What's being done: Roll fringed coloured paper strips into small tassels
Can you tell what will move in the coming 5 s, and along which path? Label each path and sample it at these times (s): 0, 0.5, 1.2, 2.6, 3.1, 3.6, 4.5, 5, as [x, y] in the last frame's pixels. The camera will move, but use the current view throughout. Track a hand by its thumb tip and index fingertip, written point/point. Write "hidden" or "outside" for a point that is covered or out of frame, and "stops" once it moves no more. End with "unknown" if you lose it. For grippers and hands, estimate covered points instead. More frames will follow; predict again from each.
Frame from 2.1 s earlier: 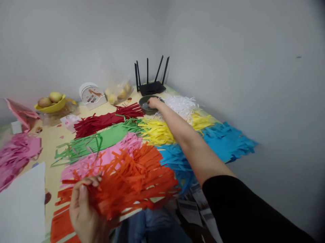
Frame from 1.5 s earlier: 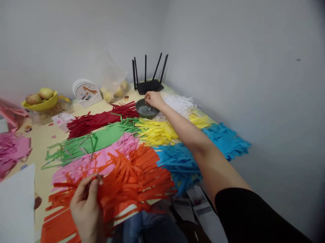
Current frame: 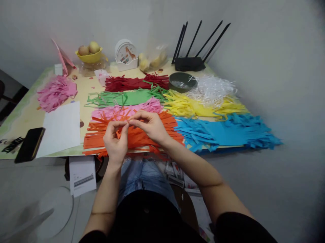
orange fringed paper strip: [127, 132] [125, 132] [119, 133] [109, 133] [10, 116] [44, 130] stops
small white twist tie: [128, 122] [127, 125] [125, 126] [119, 126] hidden hidden hidden hidden
left hand: [128, 125]/[126, 126] [127, 126]/[125, 126] [126, 127]/[122, 127] [122, 131]/[116, 134] [25, 121]/[26, 118] [136, 147]/[136, 141] [128, 136]/[130, 134] unknown
right hand: [128, 123]/[129, 124] [127, 124]/[128, 124] [126, 125]/[126, 128] [122, 119]/[124, 123] [138, 137]/[136, 135] [145, 141]/[143, 142] [133, 152]/[128, 146] [148, 125]/[151, 113]

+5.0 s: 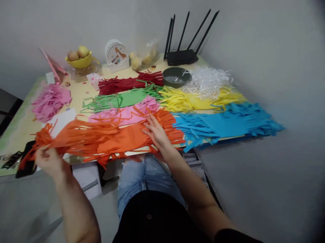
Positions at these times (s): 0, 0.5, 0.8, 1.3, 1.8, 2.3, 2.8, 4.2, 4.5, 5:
orange fringed paper strip: [126, 134] [118, 132] [113, 131] [124, 121] [126, 125] [125, 125] [128, 124] [125, 126] [124, 125] [127, 125]
right hand: [145, 126]/[147, 112] [127, 139]/[124, 123] [121, 126]/[112, 119] [135, 113]/[140, 115] [149, 119]/[144, 119] [140, 123]/[148, 124] [137, 128]/[132, 119] [138, 122]/[137, 121] [139, 124]/[134, 124] [139, 122]/[136, 122]

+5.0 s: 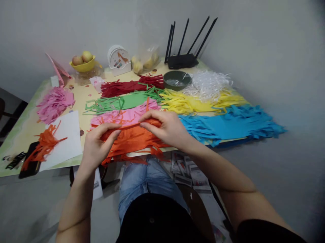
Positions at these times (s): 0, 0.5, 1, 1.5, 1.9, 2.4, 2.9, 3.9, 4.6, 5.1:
orange fringed paper strip: [130, 126] [129, 128] [133, 132] [130, 129] [126, 131] [125, 117] [131, 108] [123, 118] [109, 146] [108, 153]
small white twist tie: hidden hidden hidden hidden hidden hidden [172, 76] [122, 121] [116, 133] [116, 138]
left hand: [119, 131]/[119, 128] [119, 133]/[120, 129] [127, 136]/[130, 133] [125, 131]/[127, 133] [120, 132]/[125, 129] [126, 120]/[128, 117] [105, 121]/[106, 123] [121, 124]/[120, 123] [116, 136]/[115, 134] [118, 141]/[115, 138]
right hand: [142, 124]/[139, 123] [142, 129]/[137, 126] [145, 134]/[138, 138] [143, 134]/[134, 128] [126, 136]/[125, 136] [125, 118]/[128, 118] [169, 74]/[169, 77] [123, 122]/[123, 120] [116, 134]/[117, 131] [114, 141]/[117, 139]

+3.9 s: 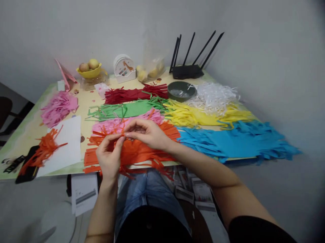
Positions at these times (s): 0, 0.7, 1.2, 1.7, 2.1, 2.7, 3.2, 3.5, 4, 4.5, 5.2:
orange fringed paper strip: [125, 142] [118, 156] [117, 160] [120, 168] [18, 140] [48, 151] stops
blue fringed paper strip: [234, 142] [234, 142] [234, 142] [234, 142] [234, 142] [234, 142] [234, 142] [246, 137] [244, 138] [246, 136] [249, 137]
small white twist tie: [124, 134] [117, 147] [116, 152] [118, 161] hidden hidden hidden hidden hidden hidden hidden
left hand: [123, 137]/[121, 136] [117, 150]/[116, 148] [119, 155]/[115, 152] [121, 168]/[117, 168] [45, 141]/[47, 142] unknown
right hand: [125, 137]/[125, 134] [116, 149]/[118, 146] [114, 157]/[117, 154] [113, 161]/[118, 160] [124, 160]/[122, 155] [181, 147]/[176, 146] [256, 149]/[245, 145] [256, 147]/[250, 146] [256, 147]/[253, 145] stops

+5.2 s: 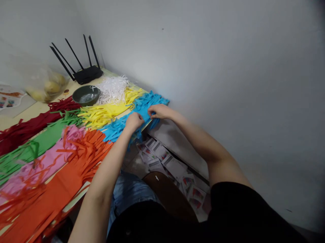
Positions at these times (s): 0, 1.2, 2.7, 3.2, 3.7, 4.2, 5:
blue fringed paper strip: [145, 114] [144, 114] hidden [8, 219] [18, 212] [20, 208] [50, 186]
right hand: [151, 118]/[150, 117] [150, 119]/[148, 115] [124, 120]/[123, 117] outside/[1, 220] [20, 204]/[3, 215] [30, 188]/[21, 210] [37, 204]/[3, 198]

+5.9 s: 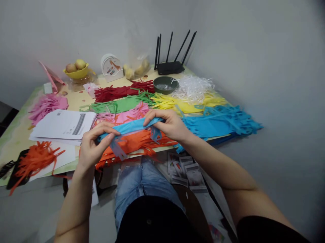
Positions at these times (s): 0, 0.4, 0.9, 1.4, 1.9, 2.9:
left hand: [115, 134]/[117, 137] [126, 135]/[123, 132] [124, 132]/[119, 139] [113, 135]/[114, 136] [120, 136]/[113, 140] [116, 136]/[118, 132]
right hand: [150, 124]/[145, 127] [146, 121]/[141, 119] [141, 128]/[146, 127] [149, 128]/[146, 129] [144, 128]/[146, 133] [143, 129]/[137, 128]

